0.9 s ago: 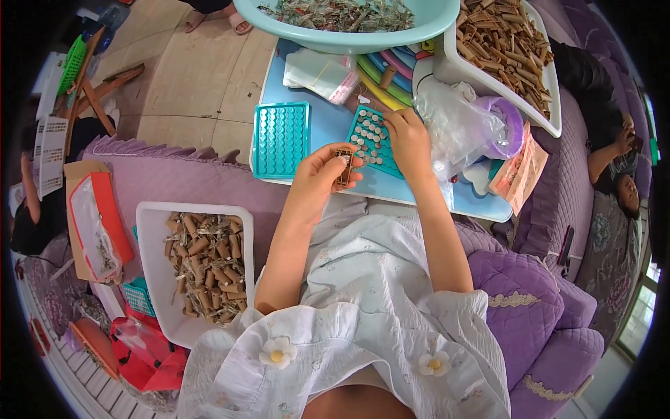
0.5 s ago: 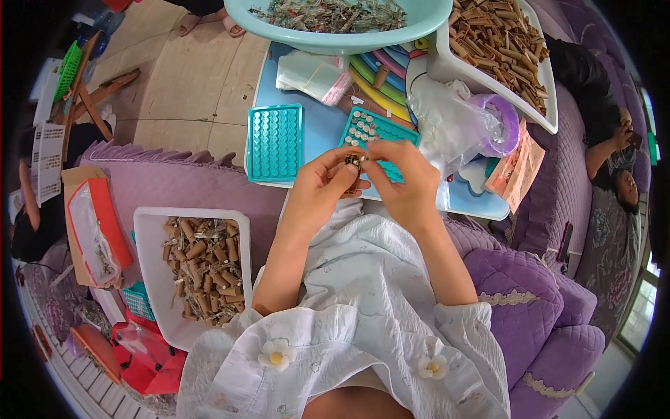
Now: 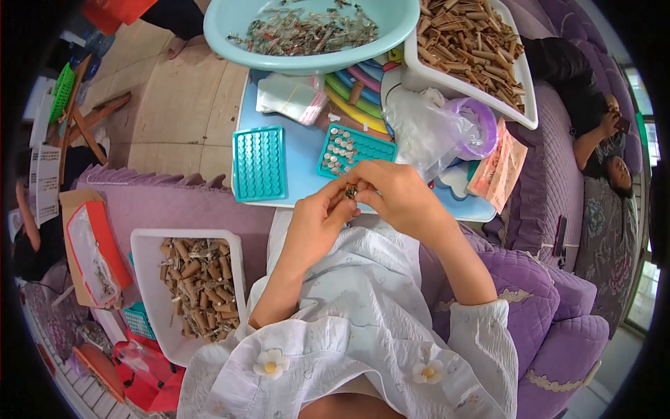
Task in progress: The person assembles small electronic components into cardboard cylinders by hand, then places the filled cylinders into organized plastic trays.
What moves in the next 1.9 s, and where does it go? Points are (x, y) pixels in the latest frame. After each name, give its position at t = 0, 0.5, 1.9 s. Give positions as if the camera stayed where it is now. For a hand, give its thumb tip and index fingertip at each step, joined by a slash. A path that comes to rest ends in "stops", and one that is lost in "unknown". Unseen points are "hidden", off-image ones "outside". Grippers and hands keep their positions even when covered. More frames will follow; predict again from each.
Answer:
brown cardboard cylinder with electronic component: (351, 195) (343, 183) (326, 164)
left hand: (351, 202)/(356, 184) (345, 179)/(356, 173) (310, 158)/(318, 138)
right hand: (360, 199)/(360, 180) (425, 118)/(424, 104) (484, 86)/(487, 81)

